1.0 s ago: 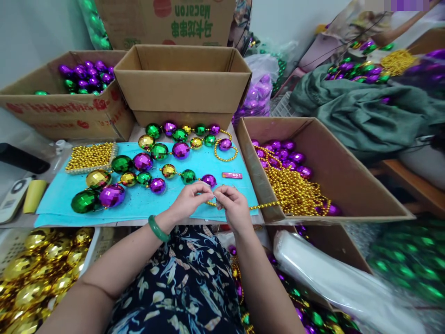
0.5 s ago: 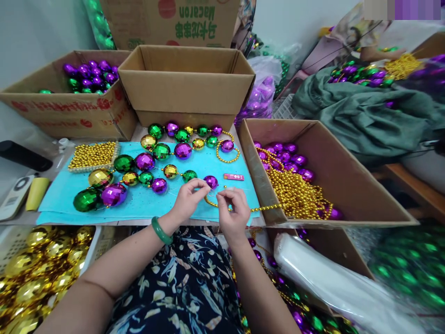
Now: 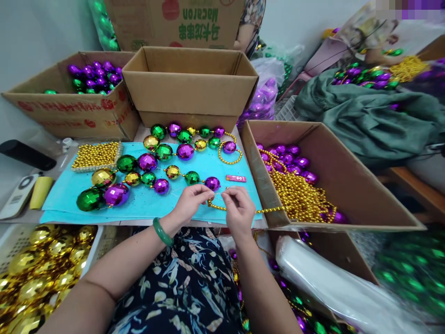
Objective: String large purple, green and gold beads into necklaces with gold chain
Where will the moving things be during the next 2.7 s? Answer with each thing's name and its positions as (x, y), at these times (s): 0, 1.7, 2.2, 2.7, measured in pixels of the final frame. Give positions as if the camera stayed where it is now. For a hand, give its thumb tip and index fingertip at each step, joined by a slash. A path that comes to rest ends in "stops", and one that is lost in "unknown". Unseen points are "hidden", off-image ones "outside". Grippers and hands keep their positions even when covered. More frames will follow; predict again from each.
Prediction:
gold bead chain: (221, 208) (176, 186) (185, 208) (166, 218)
left hand: (215, 193)/(213, 197) (47, 139)/(40, 145) (67, 200)/(67, 206) (87, 211)/(87, 214)
right hand: (226, 191)/(225, 195) (294, 203)/(298, 205) unknown

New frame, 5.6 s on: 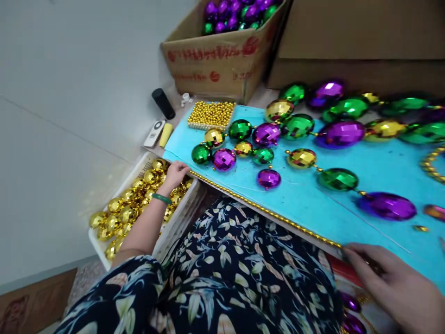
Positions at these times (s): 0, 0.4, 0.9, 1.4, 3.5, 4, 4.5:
gold bead chain: (254, 204) (255, 205) (245, 201) (248, 202) outside (400, 216) (407, 252)
right hand: (345, 255)/(346, 254) (346, 250)/(346, 257) (354, 255)/(346, 258) (355, 258)/(348, 262) unknown

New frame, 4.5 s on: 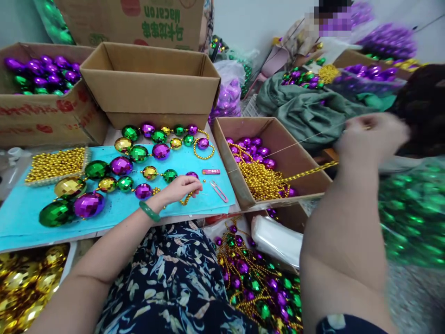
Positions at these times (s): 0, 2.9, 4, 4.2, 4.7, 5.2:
gold bead chain: (186, 199) (166, 195) (179, 199) (176, 203) (183, 204) (152, 197)
strand of large purple, green and gold beads: (107, 186) (86, 188) (92, 189) stops
thin pale thread: (292, 145) hidden hidden (226, 179) hidden hidden
left hand: (203, 185)/(199, 193) (115, 211)/(120, 198) (182, 180)/(188, 188) (180, 187)/(183, 192) (190, 188)/(188, 191) (205, 191)/(206, 193)
right hand: (353, 121)/(346, 117) (257, 139)/(260, 143) (210, 156)/(212, 157) (219, 162)/(219, 163) (200, 187)/(203, 190) (210, 185)/(210, 188)

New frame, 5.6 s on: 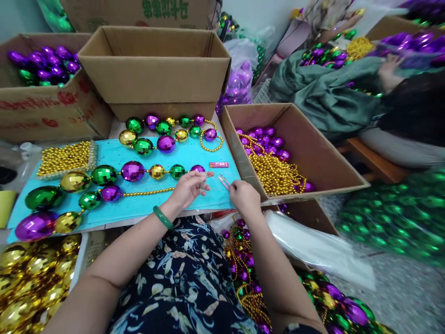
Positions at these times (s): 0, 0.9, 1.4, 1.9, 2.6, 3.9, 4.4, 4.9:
gold bead chain: (154, 192) (157, 191) (158, 192) (157, 191) (190, 196) (186, 188) stops
strand of large purple, green and gold beads: (97, 184) (97, 184) (97, 184) (97, 184) (97, 184) (107, 186) stops
pink thread snips: (226, 184) (216, 193) (217, 192) (215, 192) (230, 180) (220, 186) stops
left hand: (207, 178)/(204, 180) (211, 183)/(205, 186) (213, 186)/(209, 190) (207, 185)/(209, 192) (191, 173)/(193, 175) (176, 161)/(178, 163) (179, 126)/(177, 133) (201, 128)/(199, 132)
right hand: (231, 187)/(231, 189) (220, 193)/(209, 197) (220, 191)/(211, 197) (216, 190)/(210, 198) (226, 182)/(227, 179) (188, 131)/(190, 134) (197, 135)/(197, 138) (201, 127)/(202, 129)

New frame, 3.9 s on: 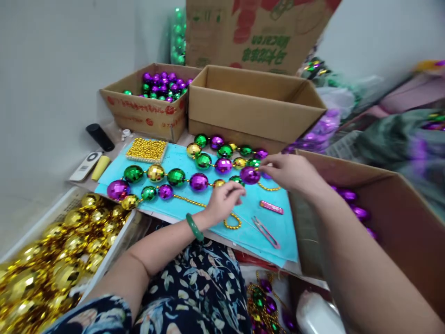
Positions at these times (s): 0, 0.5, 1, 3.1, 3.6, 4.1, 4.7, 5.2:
strand of large purple, green and gold beads: (167, 181) (178, 181) (183, 184) (182, 192) (182, 190) (180, 187) (184, 186) (182, 183)
thin pale thread: hidden hidden hidden (325, 128) (304, 111) (278, 151) (254, 187) (262, 168)
left hand: (246, 190)/(246, 192) (266, 162)/(260, 166) (292, 173)/(284, 174) (242, 190)/(235, 188) (239, 193)/(233, 190) (241, 194)/(234, 193) (250, 185)/(245, 185) (246, 180)/(240, 182)
right hand: (265, 167)/(263, 169) (277, 175)/(274, 176) (289, 170)/(286, 172) unknown

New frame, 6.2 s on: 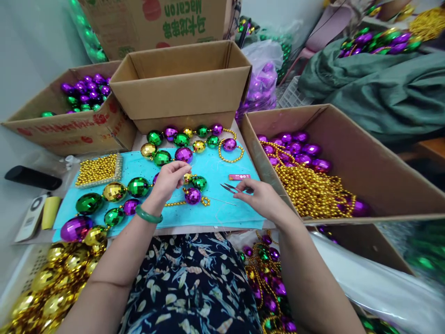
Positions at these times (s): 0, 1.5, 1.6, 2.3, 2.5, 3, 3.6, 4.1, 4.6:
pink thread snips: (235, 190) (206, 179) (207, 179) (211, 180) (212, 180) (218, 182) (240, 177) hidden hidden
left hand: (192, 166)/(190, 170) (195, 171)/(192, 175) (197, 172)/(193, 176) (202, 172)/(200, 175) (202, 172)/(200, 176) (204, 172)/(202, 176) (198, 169)/(195, 173) (203, 167)/(201, 170) (196, 162)/(194, 165)
right hand: (235, 194)/(238, 193) (201, 172)/(200, 179) (202, 172)/(201, 180) (205, 173)/(205, 180) (207, 174)/(206, 181) (214, 176)/(210, 184) (236, 172)/(231, 179) (201, 174)/(197, 173) (193, 178)/(193, 177)

